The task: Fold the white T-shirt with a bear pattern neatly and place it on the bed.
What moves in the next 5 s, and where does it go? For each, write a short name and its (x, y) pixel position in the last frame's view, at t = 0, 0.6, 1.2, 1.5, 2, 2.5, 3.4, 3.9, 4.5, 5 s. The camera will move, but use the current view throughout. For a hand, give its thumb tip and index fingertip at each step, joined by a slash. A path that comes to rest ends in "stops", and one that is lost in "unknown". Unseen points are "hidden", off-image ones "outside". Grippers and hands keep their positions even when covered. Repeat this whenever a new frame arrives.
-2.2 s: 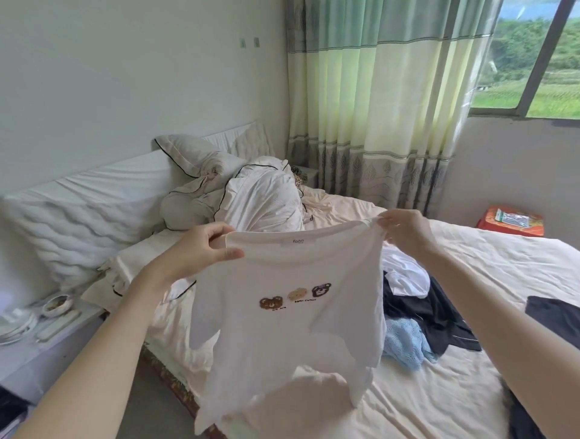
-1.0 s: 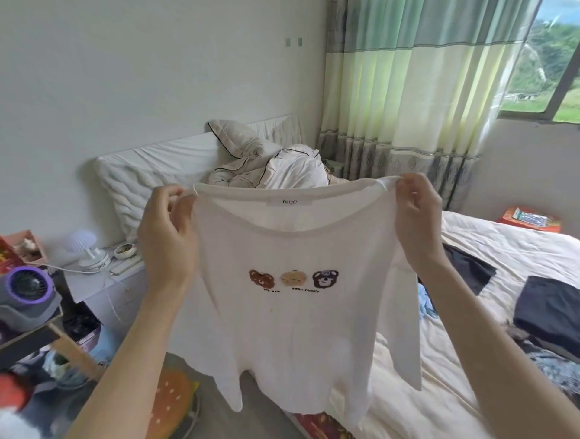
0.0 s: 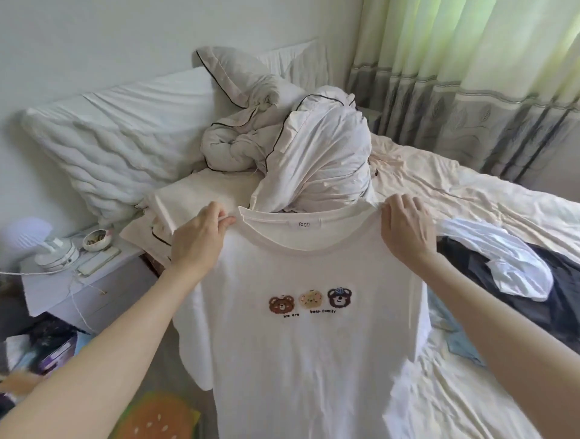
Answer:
white T-shirt with bear pattern: (308, 339) (297, 284) (298, 291) (298, 288) (296, 293) (277, 286) (278, 287) (276, 284) (286, 290) (286, 289)
left hand: (231, 214)/(216, 217) (258, 218)/(254, 220) (264, 237)/(259, 238) (249, 246)/(247, 241) (222, 274)/(220, 274) (190, 246)/(189, 248) (204, 282)/(206, 283) (189, 278)/(189, 282) (253, 288)/(259, 289) (228, 277)/(233, 281)
right hand: (390, 202)/(394, 209) (334, 215)/(336, 219) (328, 233)/(331, 234) (300, 251)/(303, 244) (253, 289)/(255, 276) (228, 289)/(231, 275) (228, 291)/(232, 274) (225, 292)/(228, 281) (279, 300)/(286, 295) (264, 285)/(265, 283)

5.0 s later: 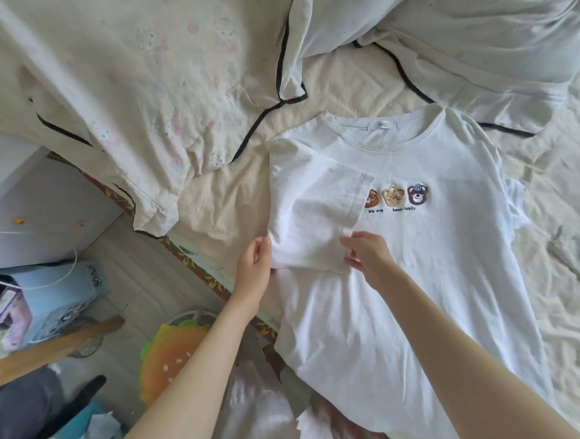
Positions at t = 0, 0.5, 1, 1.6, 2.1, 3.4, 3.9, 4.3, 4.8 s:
white T-shirt with bear pattern: (408, 276) (402, 274) (386, 261) (391, 267) (402, 266) (418, 269) (436, 271) (423, 271) (441, 275)
left hand: (270, 236)/(281, 245) (273, 248)/(272, 247) (273, 253)/(270, 261) (266, 257)/(265, 262) (328, 210)/(321, 174) (413, 238)/(406, 202) (415, 195)/(411, 197) (474, 200)/(453, 199) (421, 209)/(421, 202)
right hand: (339, 240)/(345, 243) (362, 199)/(375, 195) (273, 139)/(287, 153) (364, 190)/(372, 193) (349, 205)/(356, 217) outside (515, 206)/(522, 203) (554, 240)/(556, 238) (506, 290)/(507, 285)

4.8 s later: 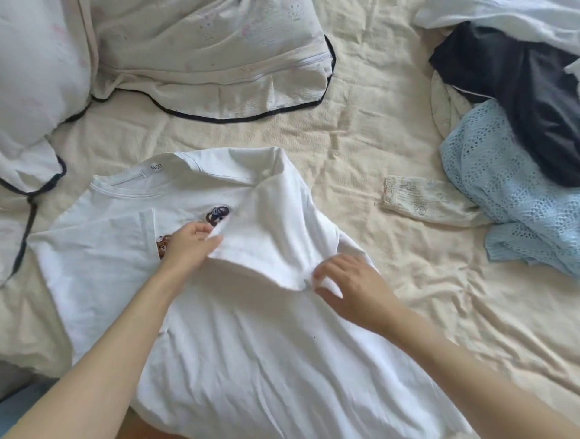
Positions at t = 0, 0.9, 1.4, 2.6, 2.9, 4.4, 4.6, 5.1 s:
white T-shirt with bear pattern: (249, 299) (243, 287) (242, 286) (245, 281) (248, 284) (239, 298) (233, 303) (227, 313)
left hand: (220, 234)/(215, 228) (243, 153)/(242, 163) (263, 156)/(258, 169) (252, 164)/(237, 166) (232, 183)/(226, 184) (223, 386)/(222, 350) (177, 420)/(175, 382) (134, 389)/(138, 377)
right hand: (320, 285)/(321, 278) (313, 244)/(315, 220) (337, 223)/(324, 238) (317, 236)/(322, 248) (315, 267)/(318, 263) (268, 369)/(262, 330) (245, 403)/(242, 361) (247, 411)/(243, 373)

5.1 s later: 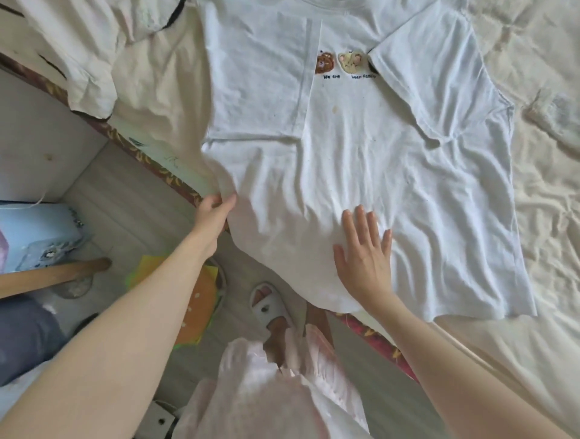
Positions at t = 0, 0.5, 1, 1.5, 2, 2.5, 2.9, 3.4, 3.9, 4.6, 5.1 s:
white T-shirt with bear pattern: (358, 149) (359, 157) (368, 162) (371, 171) (400, 204) (421, 290) (437, 287) (433, 164) (391, 141) (388, 129) (386, 131)
left hand: (235, 193)/(232, 191) (232, 260)/(233, 256) (227, 294)/(234, 303) (244, 326)/(239, 322) (230, 363)/(221, 349) (211, 429)/(196, 412) (196, 377)/(178, 359) (186, 136)/(177, 129) (214, 78)/(209, 85) (217, 26)/(218, 28) (262, 39)/(266, 53)
right hand: (341, 244)/(347, 211) (372, 294)/(372, 257) (495, 295)/(497, 282) (504, 294)/(507, 301) (575, 318)/outside outside outside outside (547, 92)/(530, 105) (517, 55)/(505, 62) (473, 59)/(470, 56)

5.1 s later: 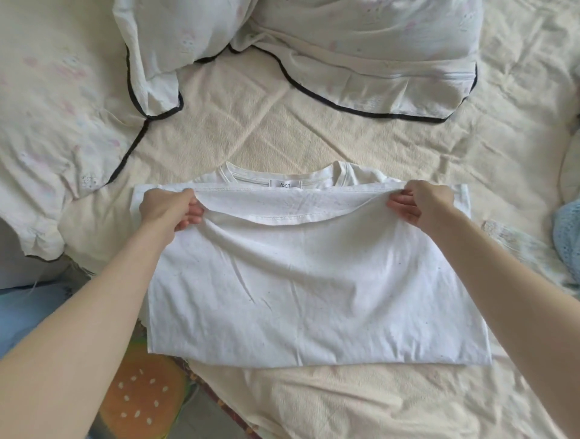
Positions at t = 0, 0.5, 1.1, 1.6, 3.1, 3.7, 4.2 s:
white T-shirt with bear pattern: (313, 272) (315, 269) (315, 270) (310, 268) (307, 268) (297, 278) (308, 301)
left hand: (190, 190)/(193, 203) (215, 184)/(214, 212) (210, 206)/(219, 215) (246, 205)/(246, 190) (160, 330)/(155, 303) (149, 345)/(152, 341) (151, 326)/(141, 326)
right hand: (404, 195)/(400, 192) (410, 189)/(409, 186) (409, 190)/(408, 188) (390, 189)/(388, 183) (407, 334)/(416, 306) (260, 363)/(260, 329) (284, 341)/(283, 340)

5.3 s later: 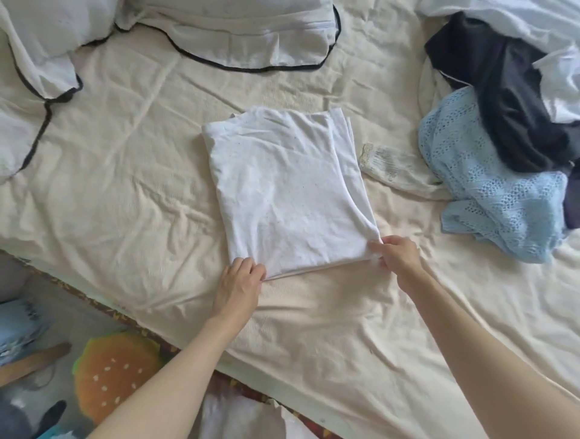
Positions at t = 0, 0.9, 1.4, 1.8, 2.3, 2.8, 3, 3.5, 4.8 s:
white T-shirt with bear pattern: (292, 192) (286, 266) (287, 343) (289, 311) (289, 285) (290, 282) stops
left hand: (254, 289)/(258, 284) (207, 329)/(211, 330) (197, 409)/(199, 405) (194, 303)/(195, 315) (212, 276)/(215, 298) (217, 269)/(216, 274) (211, 274)/(211, 276) (272, 287)/(275, 261) (220, 272)/(214, 269)
right hand: (370, 248)/(374, 248) (365, 335)/(367, 331) (363, 420)/(364, 416) (384, 304)/(382, 303) (355, 278)/(355, 286) (352, 272)/(353, 273) (358, 270)/(358, 272) (295, 288)/(292, 260) (349, 275)/(351, 283)

